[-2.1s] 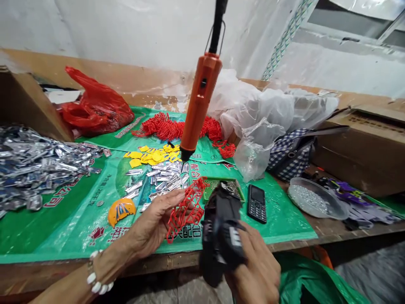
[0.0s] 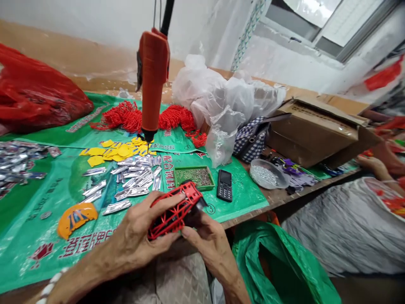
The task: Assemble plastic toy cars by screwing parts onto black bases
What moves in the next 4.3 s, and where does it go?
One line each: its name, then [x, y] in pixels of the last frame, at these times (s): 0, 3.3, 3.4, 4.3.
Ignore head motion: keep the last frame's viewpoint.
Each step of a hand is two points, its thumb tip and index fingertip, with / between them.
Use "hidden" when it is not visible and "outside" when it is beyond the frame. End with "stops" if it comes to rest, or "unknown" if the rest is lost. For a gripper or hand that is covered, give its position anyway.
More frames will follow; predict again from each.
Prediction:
black toy car base: [180, 215] [155, 204] [161, 199] [159, 209]
red plastic roll cage frame: [175, 210] [159, 203] [163, 198] [162, 209]
right hand: [188, 225]/[181, 219] [155, 211]/[165, 205] [159, 206]/[168, 201] [161, 220]/[170, 196]

